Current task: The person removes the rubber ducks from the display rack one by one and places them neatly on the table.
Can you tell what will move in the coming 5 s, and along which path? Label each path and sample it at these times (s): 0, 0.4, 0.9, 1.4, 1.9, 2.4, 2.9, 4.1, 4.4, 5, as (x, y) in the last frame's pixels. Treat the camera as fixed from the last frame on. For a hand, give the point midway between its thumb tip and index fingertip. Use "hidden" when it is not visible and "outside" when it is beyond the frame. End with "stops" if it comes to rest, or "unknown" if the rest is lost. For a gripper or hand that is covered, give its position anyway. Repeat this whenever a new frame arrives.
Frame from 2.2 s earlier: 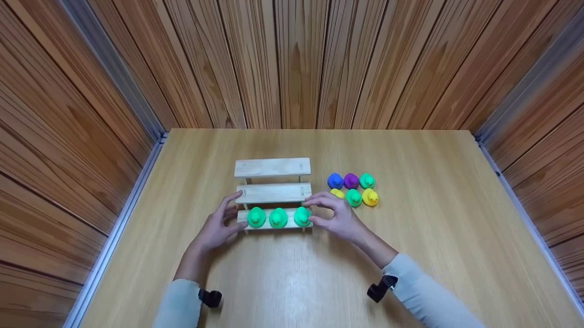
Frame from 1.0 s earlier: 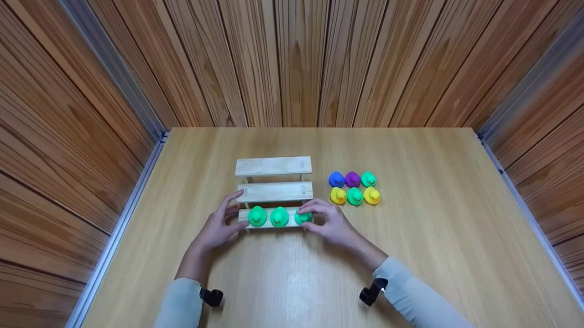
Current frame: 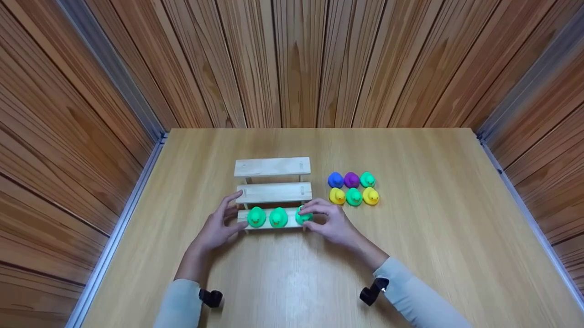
green rubber duck: (304, 216) (309, 216) (321, 214) (332, 211) (335, 212) stops
right hand: (304, 220) (310, 221) (322, 217) (333, 215) (336, 214) (339, 216) (341, 216) (340, 212) (332, 214) (310, 218)

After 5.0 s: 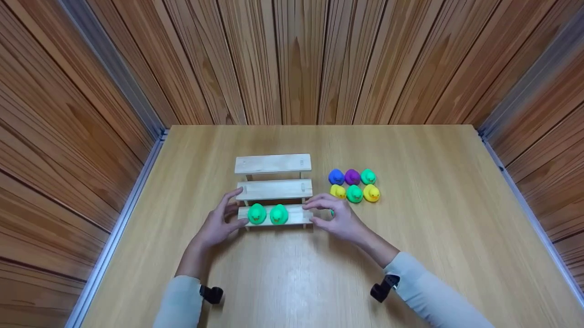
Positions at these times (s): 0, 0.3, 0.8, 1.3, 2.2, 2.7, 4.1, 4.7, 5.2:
green rubber duck: (279, 214) (279, 214) (279, 214) (277, 215) (276, 216) (282, 216) (319, 211) (339, 206) (353, 205)
right hand: (310, 215) (301, 217) (288, 217) (278, 220) (277, 220) (283, 221) (322, 216) (343, 210) (357, 209)

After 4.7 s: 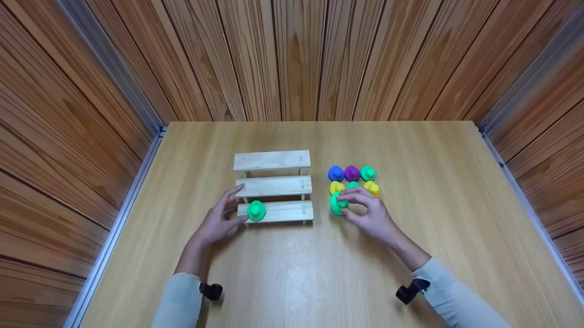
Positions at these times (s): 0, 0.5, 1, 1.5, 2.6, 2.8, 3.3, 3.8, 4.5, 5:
green rubber duck: (339, 202) (352, 202) (358, 207) stops
right hand: (343, 207) (357, 206) (364, 211) (363, 212) (363, 210) (362, 206) (355, 198) (335, 202) (305, 209) (284, 212)

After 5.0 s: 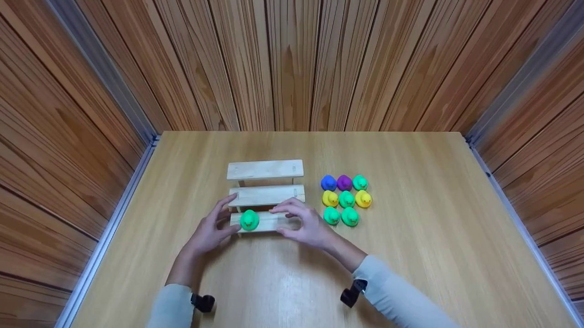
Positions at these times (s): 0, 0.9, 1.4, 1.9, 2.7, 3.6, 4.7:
green rubber duck: (249, 220) (249, 220) (247, 221) (250, 222) (255, 222) (272, 222) (306, 218)
right hand: (278, 221) (257, 226) (252, 226) (252, 228) (257, 225) (274, 227) (310, 223)

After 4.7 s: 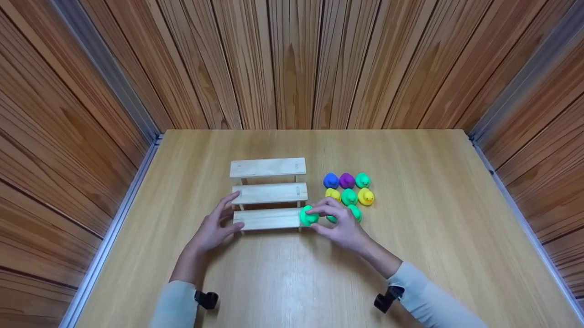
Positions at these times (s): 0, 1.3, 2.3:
green rubber duck: (308, 216) (365, 213) (372, 215)
right hand: (312, 220) (370, 217) (376, 218)

